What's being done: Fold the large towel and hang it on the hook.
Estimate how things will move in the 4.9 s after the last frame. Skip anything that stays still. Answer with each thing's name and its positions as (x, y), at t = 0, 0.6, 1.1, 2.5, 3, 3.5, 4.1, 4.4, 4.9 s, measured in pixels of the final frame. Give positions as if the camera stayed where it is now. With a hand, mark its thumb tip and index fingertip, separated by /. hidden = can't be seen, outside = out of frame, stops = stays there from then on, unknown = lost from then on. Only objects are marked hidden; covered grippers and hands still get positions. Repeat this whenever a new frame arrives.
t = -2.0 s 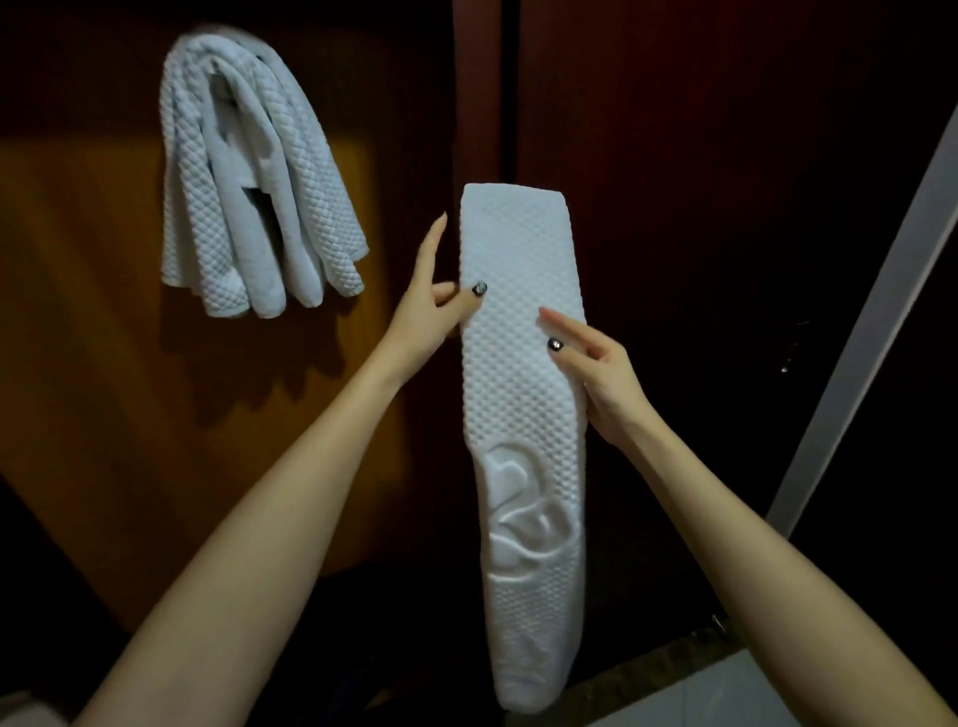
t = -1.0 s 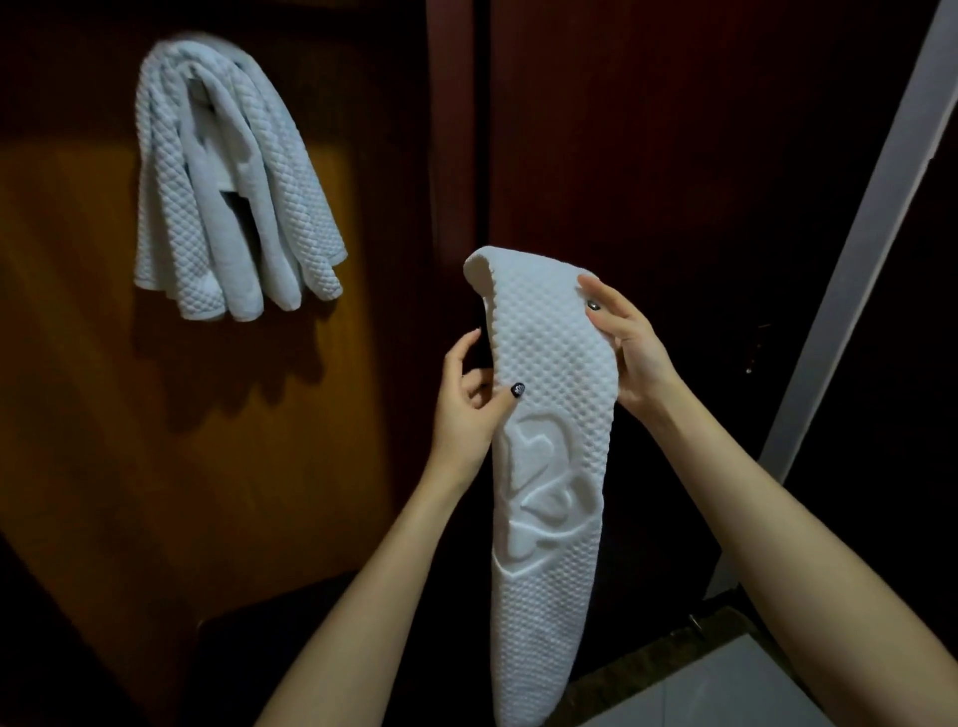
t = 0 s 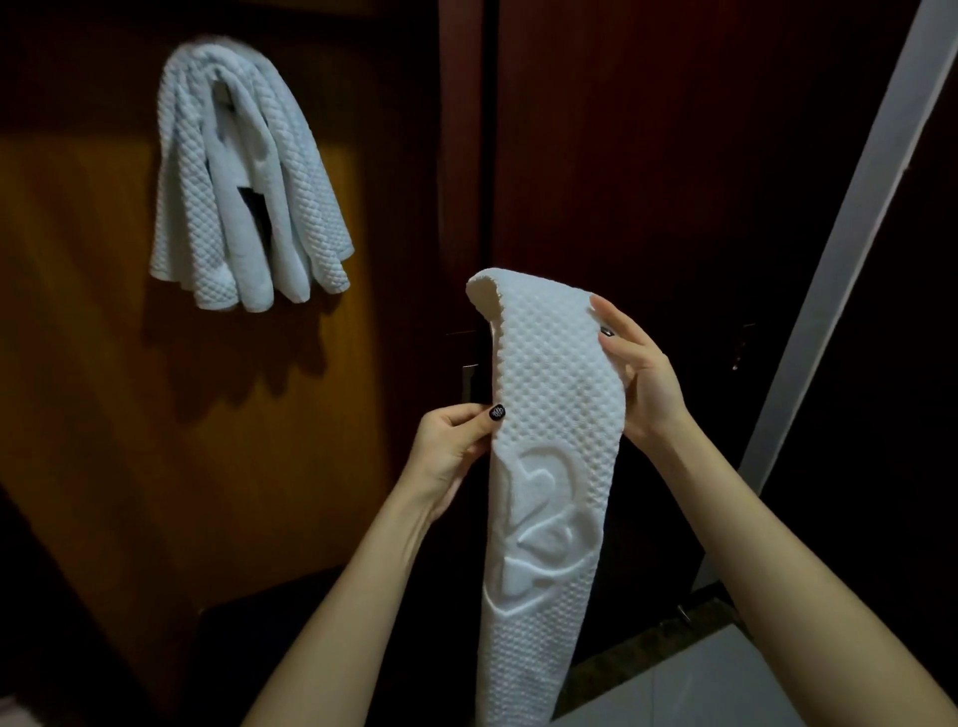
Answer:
white textured towel with embossed hearts: (542, 513) (549, 506) (556, 483) (435, 446) (487, 436) (477, 446) (486, 512) (482, 517) (472, 474)
left hand: (504, 414)/(515, 418) (525, 390)/(529, 378) (539, 363)/(554, 339) (403, 392)/(396, 399) (460, 415)/(458, 399) (457, 397)/(460, 365) (463, 402)/(479, 398) (455, 435)/(450, 398) (461, 451)/(459, 410)
right hand: (593, 336)/(587, 302) (587, 349)/(585, 315) (622, 319)/(616, 291) (482, 327)/(480, 298) (534, 284)/(530, 256) (533, 341)/(551, 262) (534, 412)/(525, 389) (511, 400)/(506, 371) (506, 394)/(509, 343)

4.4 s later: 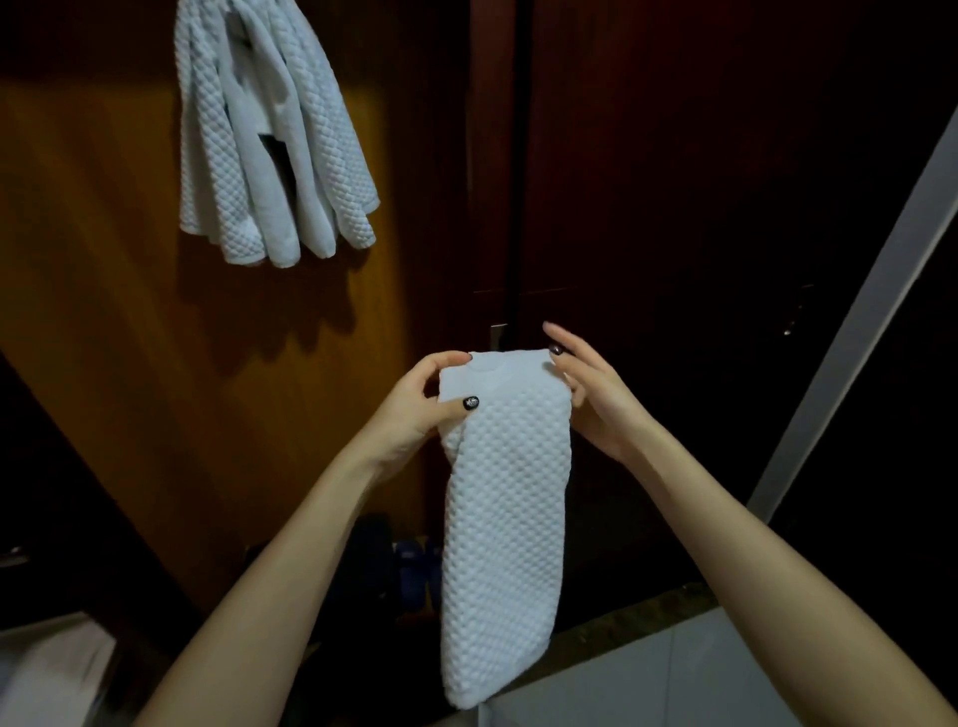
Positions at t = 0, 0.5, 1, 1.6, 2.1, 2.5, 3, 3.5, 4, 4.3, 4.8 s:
white textured towel with embossed hearts: (506, 480) (497, 437) (491, 432) (410, 409) (425, 359) (412, 294) (326, 190) outside outside outside outside
left hand: (480, 396)/(475, 357) (485, 412)/(484, 370) (493, 377)/(496, 330) (392, 388)/(403, 341) (402, 378)/(371, 361) (362, 355)/(358, 354) (231, 190)/(209, 177) outside outside outside (166, 63)/(166, 8)
right hand: (540, 361)/(536, 330) (536, 354)/(540, 300) (551, 341)/(551, 310) (496, 334)/(495, 312) (422, 299)/(436, 257) (432, 299)/(446, 244) (383, 207)/(415, 166) outside outside (305, 40)/(313, 27) (318, 57)/outside

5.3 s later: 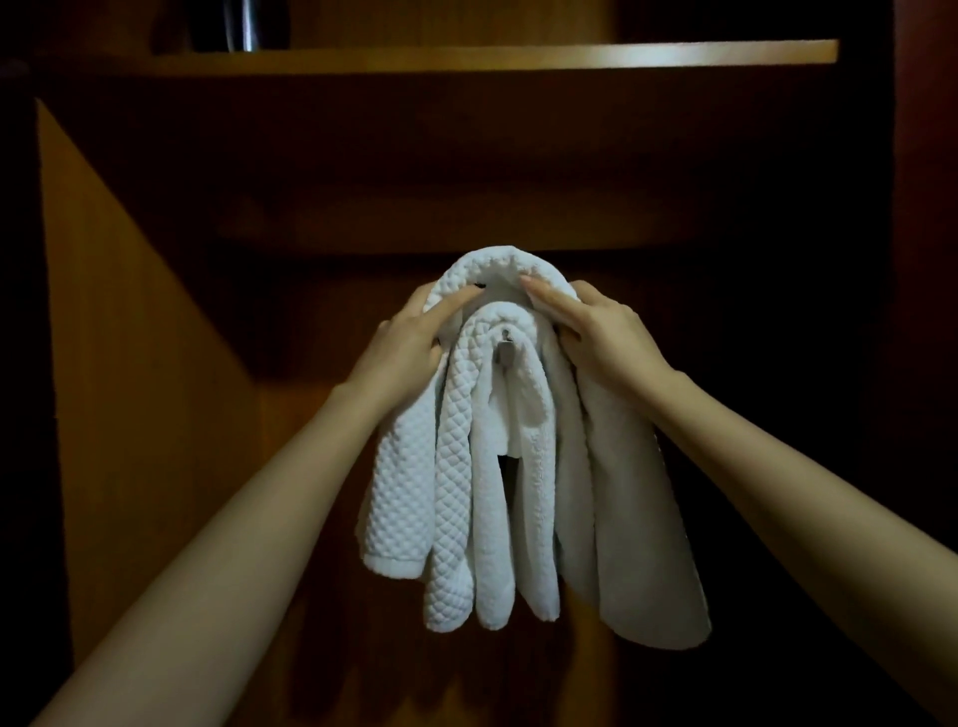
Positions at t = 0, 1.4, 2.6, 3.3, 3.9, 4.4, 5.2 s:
white textured towel with embossed hearts: (501, 267) (511, 291) (517, 295) (505, 297) (617, 529) hidden hidden
left hand: (439, 334)/(477, 282) (356, 532)/(360, 482) (485, 348)/(478, 284) (473, 375)/(469, 314) outside unknown
right hand: (563, 315)/(525, 270) (688, 564)/(664, 488) (571, 364)/(573, 297) (547, 374)/(544, 300) outside unknown

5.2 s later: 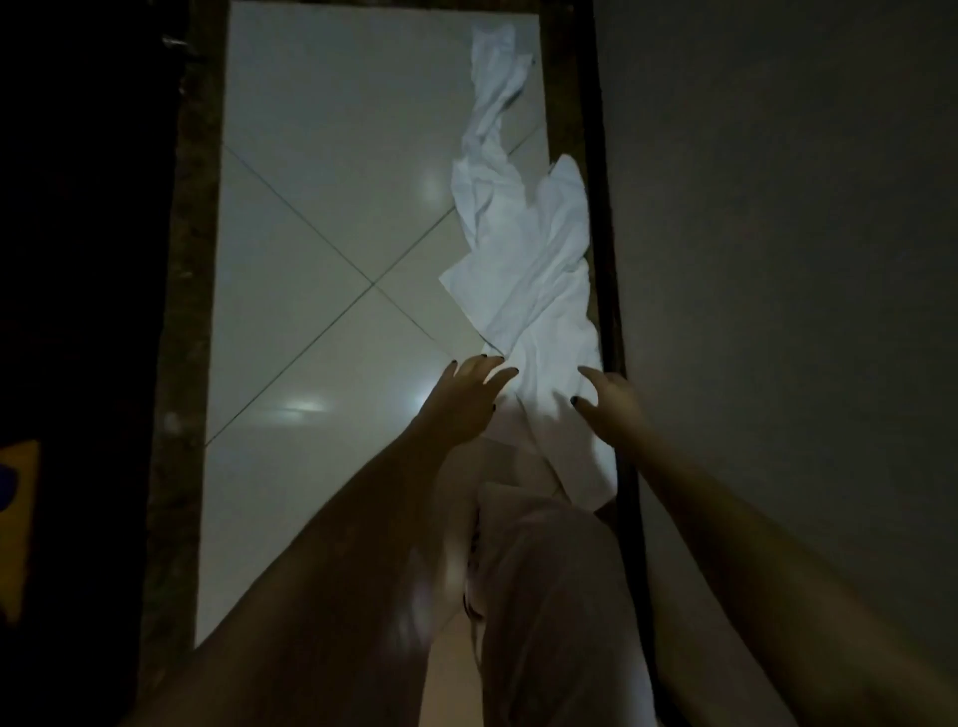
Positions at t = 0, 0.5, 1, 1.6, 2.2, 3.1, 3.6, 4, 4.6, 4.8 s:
left hand: (488, 403)/(510, 365) (533, 436)/(554, 410) (546, 411)/(552, 396) (705, 119)/(700, 32) unknown
right hand: (571, 400)/(583, 370) (554, 472)/(579, 437) (596, 440)/(595, 442) outside unknown

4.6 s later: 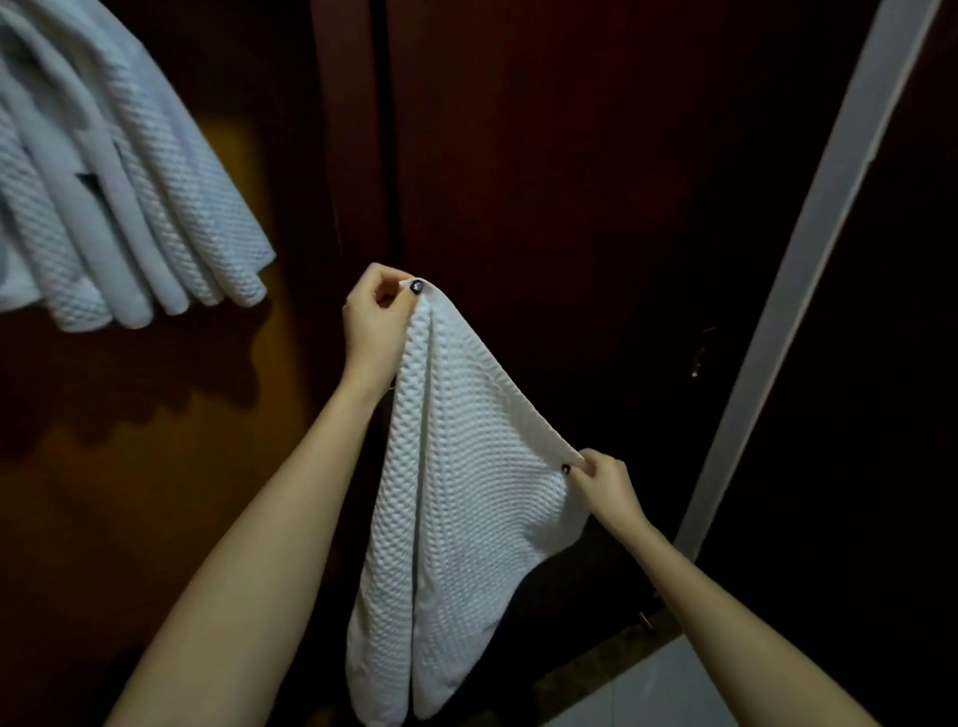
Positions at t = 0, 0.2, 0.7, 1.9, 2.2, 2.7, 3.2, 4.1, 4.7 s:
white textured towel with embossed hearts: (449, 517) (478, 489) (511, 502) (539, 518) (531, 527) (535, 530) (516, 508) (502, 494) (553, 537)
left hand: (410, 283)/(415, 288) (389, 292)/(394, 295) (402, 320)/(404, 321) (510, 375)/(509, 357) (528, 393)/(517, 364) (489, 367)/(495, 366) (483, 352)/(489, 349) (386, 351)/(389, 350) (446, 389)/(462, 382)
right hand: (573, 469)/(572, 482) (588, 439)/(584, 440) (609, 428)/(605, 423) (540, 353)/(567, 377) (530, 356)/(559, 379) (538, 366)/(565, 383) (561, 386)/(571, 387) (561, 335)/(582, 345) (611, 364)/(606, 361)

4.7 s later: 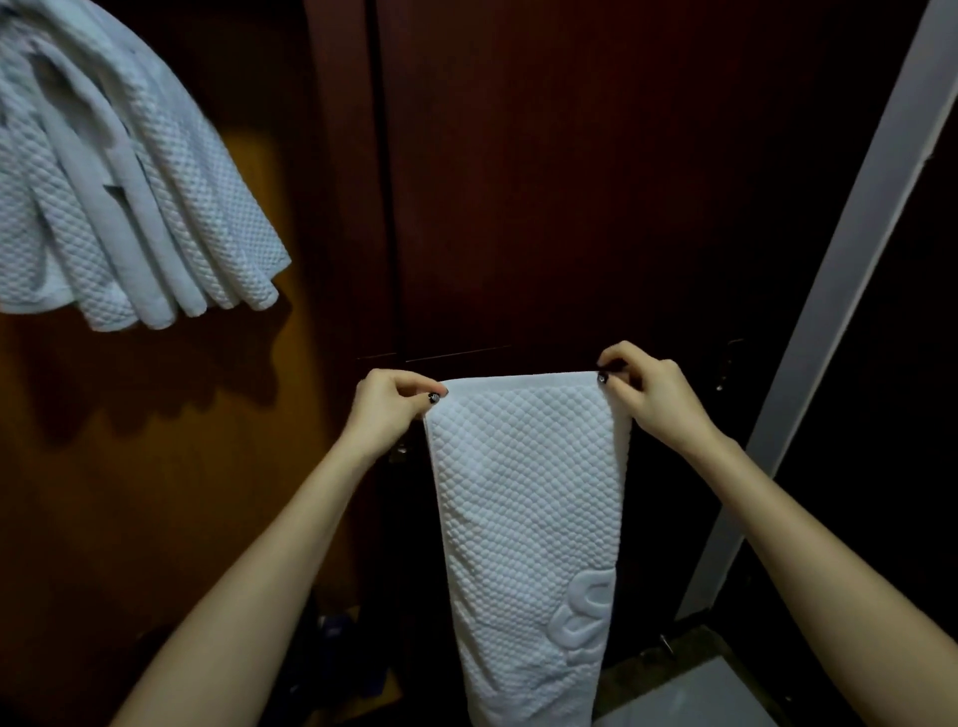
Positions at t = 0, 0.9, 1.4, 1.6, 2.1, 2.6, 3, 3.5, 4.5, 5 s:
white textured towel with embossed hearts: (531, 555) (480, 545) (483, 549) (486, 552) (453, 532) (486, 500) (499, 457) (467, 433) (496, 501) (511, 483)
left hand: (431, 397)/(446, 391) (473, 358)/(470, 350) (480, 361)/(478, 333) (474, 369)/(461, 336) (411, 341)/(440, 330) (441, 357)/(437, 282) (479, 287)/(477, 233) (446, 217)/(444, 160) (447, 380)/(424, 324) (497, 371)/(483, 317)
right hand: (603, 376)/(598, 373) (487, 370)/(493, 369) (481, 350)/(489, 351) (482, 357)/(496, 360) (504, 339)/(525, 348) (503, 269)/(500, 252) (561, 268)/(561, 230) (488, 370)/(483, 346) (522, 332)/(514, 296) (560, 313)/(566, 267)

